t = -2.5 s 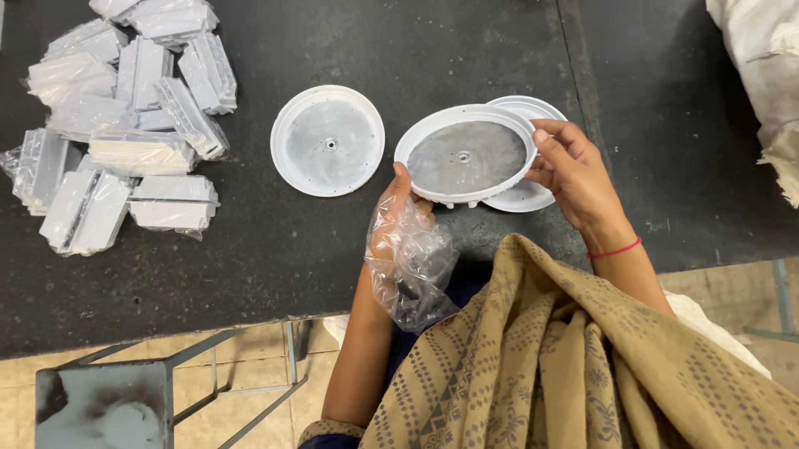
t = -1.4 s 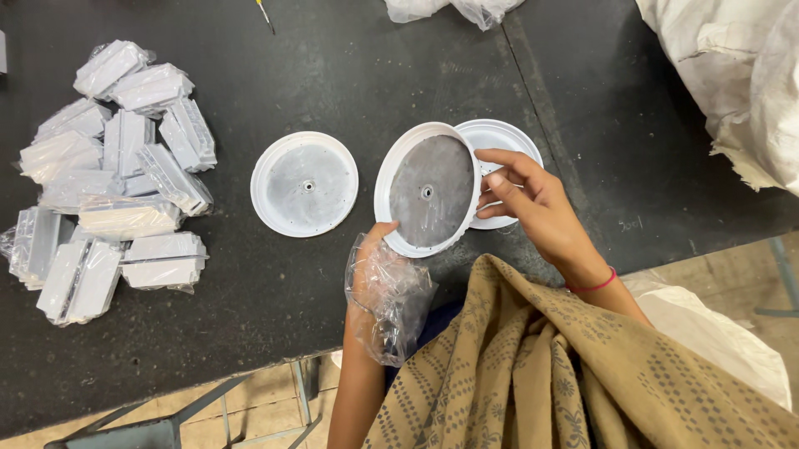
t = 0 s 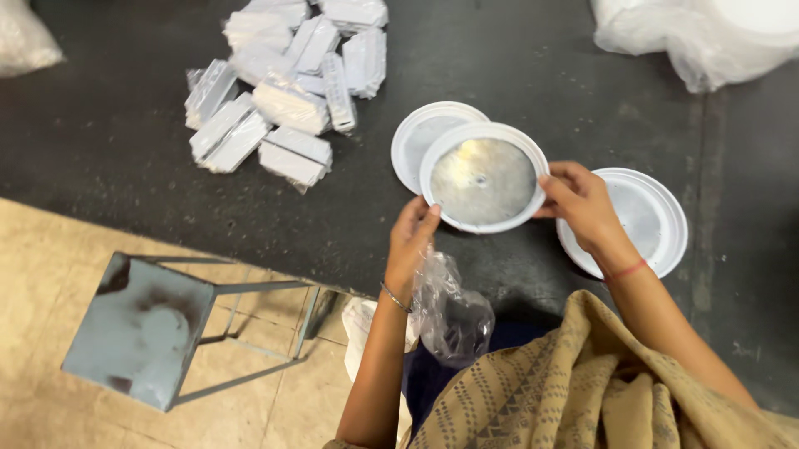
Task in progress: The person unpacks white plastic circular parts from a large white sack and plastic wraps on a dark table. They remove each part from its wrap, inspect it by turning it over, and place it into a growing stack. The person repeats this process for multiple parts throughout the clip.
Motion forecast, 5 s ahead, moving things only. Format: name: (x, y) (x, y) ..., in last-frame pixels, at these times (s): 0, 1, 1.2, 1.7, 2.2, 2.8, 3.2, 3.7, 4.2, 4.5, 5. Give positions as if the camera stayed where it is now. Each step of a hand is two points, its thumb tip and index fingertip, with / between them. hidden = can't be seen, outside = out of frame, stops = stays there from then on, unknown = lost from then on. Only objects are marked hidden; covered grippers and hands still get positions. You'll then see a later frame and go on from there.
white round plastic part: (483, 177) (438, 147) (438, 147) (438, 147) (438, 147) hidden hidden hidden hidden hidden hidden
white round plastic part: (630, 223) (615, 225) (610, 227) (611, 225) (525, 167) (442, 138) stops
clear plastic wrap: (449, 312) (462, 326) (460, 322) (457, 311) (454, 311) (471, 296) (615, 296) outside hidden hidden hidden
left hand: (435, 207)/(432, 194) (506, 253)/(505, 247) (514, 249)/(513, 244) (500, 233)/(498, 228) (478, 230)/(478, 231) (476, 211)/(476, 215) (624, 223)/(629, 220) (747, 302)/(758, 283) (739, 314)/(751, 307) outside outside
right hand: (545, 177)/(540, 171) (683, 215)/(685, 205) (713, 260)/(720, 250) (585, 289)/(594, 270) (545, 224)/(546, 216) (519, 269)/(520, 220) (622, 307)/(632, 270) outside outside outside outside

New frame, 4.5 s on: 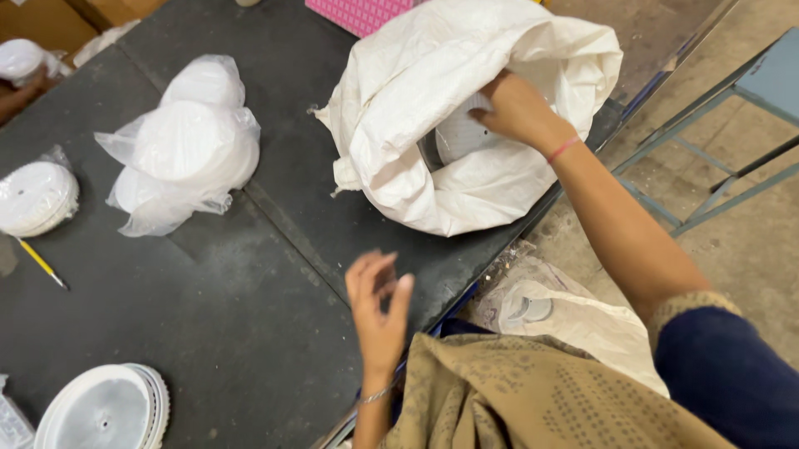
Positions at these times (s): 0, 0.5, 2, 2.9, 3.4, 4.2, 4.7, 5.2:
large white sack: (462, 115) (462, 118) (202, 319) stops
white round plastic part: (464, 131) (442, 170) (251, 370) (243, 313) (272, 309) (261, 313) (313, 299) (208, 322)
white round plastic part: hidden hidden (101, 423) (107, 413) (169, 361) (116, 418) (111, 425) (111, 425)
clear plastic wrap: hidden (445, 173) (189, 400) (194, 350) (210, 342) (219, 342) (185, 386) (125, 434)
left hand: (409, 280)/(389, 254) (382, 188)/(338, 146) (179, 383)/(192, 357) (246, 353)/(246, 349) (225, 379)/(221, 375) (224, 354)/(227, 356) (236, 389)/(239, 394) (204, 414)/(195, 402)
right hand: (467, 114)/(462, 78) (459, 163)/(424, 156) (255, 267)/(255, 274) (297, 277)/(286, 272) (383, 238)/(382, 231) (338, 289)/(341, 280) (354, 239)/(347, 243) (291, 341)/(280, 336)

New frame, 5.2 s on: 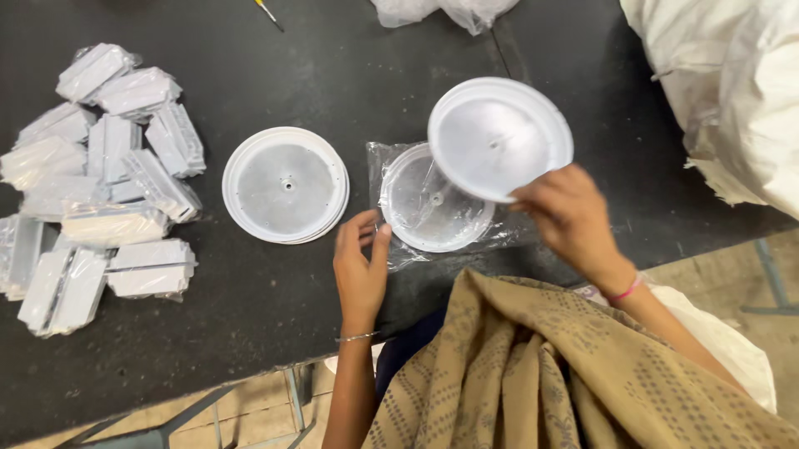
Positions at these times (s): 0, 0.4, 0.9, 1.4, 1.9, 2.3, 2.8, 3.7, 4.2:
white round plastic part: (499, 140) (422, 172) (419, 167) (435, 173) (458, 197) (460, 201) (451, 207) (415, 216) (429, 210)
left hand: (386, 229)/(373, 213) (398, 220)/(385, 196) (412, 222)/(385, 193) (407, 231)/(383, 199) (404, 244)/(399, 208) (409, 242)/(400, 204) (448, 252)/(421, 203) (366, 237)/(352, 231) (387, 236)/(367, 225)
right hand: (525, 208)/(523, 197) (468, 229)/(456, 223) (462, 222)/(450, 209) (482, 174)/(500, 136) (492, 172)/(486, 157) (499, 167)/(493, 148) (485, 166)/(474, 154) (454, 216)/(451, 203) (463, 204)/(457, 191)

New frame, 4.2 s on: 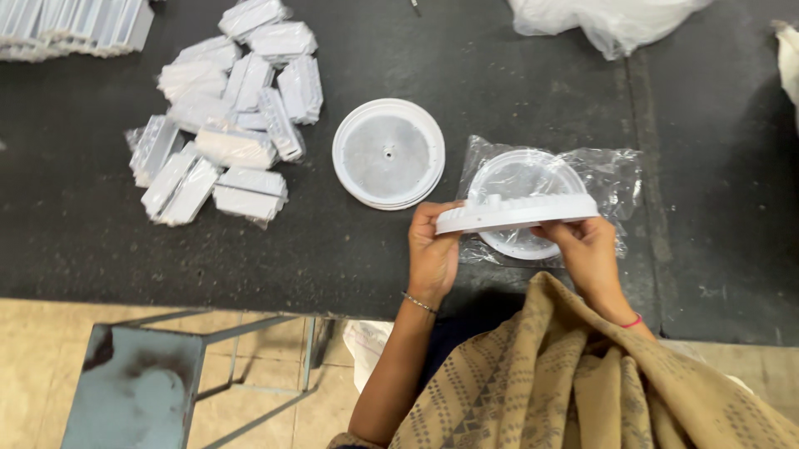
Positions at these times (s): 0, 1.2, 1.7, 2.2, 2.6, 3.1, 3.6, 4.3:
white round plastic part: (516, 213) (519, 207) (490, 208) (449, 187) (473, 139) (489, 44) outside outside
left hand: (462, 227)/(448, 211) (457, 222)/(447, 207) (447, 219)/(428, 200) (441, 210)/(428, 188) (456, 187)/(446, 170) (498, 47)/(493, 48) (543, 17)/outside (465, 233)/(449, 207)
right hand: (547, 219)/(543, 205) (559, 196)/(585, 176) (555, 229)/(587, 202) (564, 239)/(580, 222) (572, 236)/(577, 227) (582, 244)/(586, 236) (592, 243)/(596, 236) (573, 204)/(584, 189)

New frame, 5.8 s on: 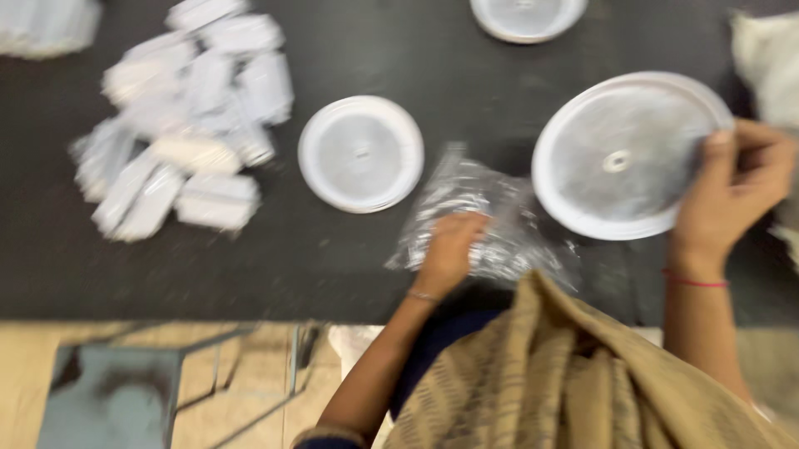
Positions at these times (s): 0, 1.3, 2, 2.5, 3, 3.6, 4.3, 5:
large white sack: (772, 81) (772, 81) (772, 81) outside outside outside outside outside
white round plastic part: (527, 12) (454, 54) (360, 146) stops
white round plastic part: (630, 156) (367, 155) hidden hidden hidden hidden hidden hidden
clear plastic wrap: (481, 224) (489, 221) (557, 219) outside hidden hidden hidden hidden
white round plastic part: hidden hidden hidden outside outside outside outside (774, 239)
left hand: (471, 236)/(485, 221) (503, 231)/(500, 219) (492, 203)/(497, 190) outside outside outside outside outside/(778, 174)
right hand: (701, 142)/(703, 137) (475, 94)/(470, 80) (528, 267)/(535, 186) outside outside outside outside outside

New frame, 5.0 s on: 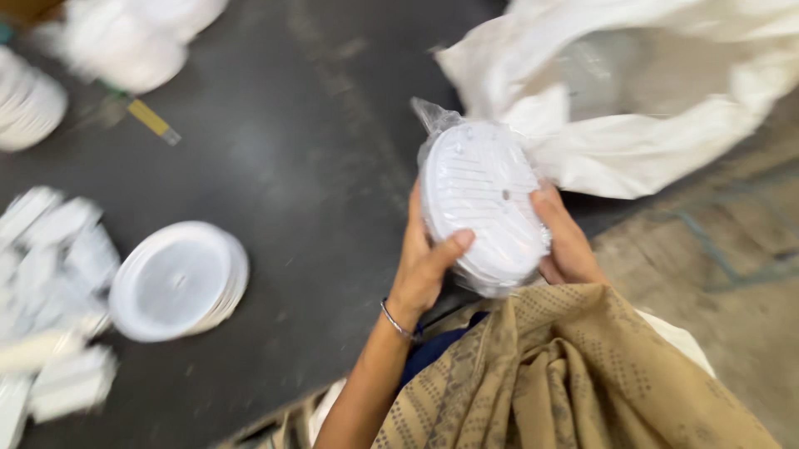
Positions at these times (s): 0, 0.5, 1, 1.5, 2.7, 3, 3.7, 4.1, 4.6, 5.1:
white round plastic part: (489, 200) (319, 259) (331, 219) (329, 209) (358, 245) (368, 249) (392, 165) (375, 189) (391, 190) (365, 205)
white round plastic part: (433, 210) (289, 279) (302, 229) (320, 209) (355, 291) (341, 272) (290, 205) (255, 240) stops
clear plastic wrap: (481, 195) (290, 259) (315, 224) (327, 208) (362, 244) (375, 247) (326, 225) (325, 247) (331, 246) (308, 260)
left hand: (467, 235)/(436, 166) (323, 241)/(290, 212) (351, 238)/(336, 208) (292, 218)/(288, 219) (298, 249)/(300, 246) (302, 255)/(306, 256) (311, 259)/(310, 241) (314, 260)/(308, 237) (319, 261)/(308, 230) (286, 261)/(279, 244)
right hand: (539, 205)/(524, 181) (341, 298)/(320, 214) (361, 240)/(344, 194) (400, 183)/(400, 180) (382, 235)/(385, 209) (390, 237)/(393, 212) (426, 166)/(411, 160) (397, 187)/(389, 187) (428, 183)/(423, 188) (397, 243)/(394, 224)

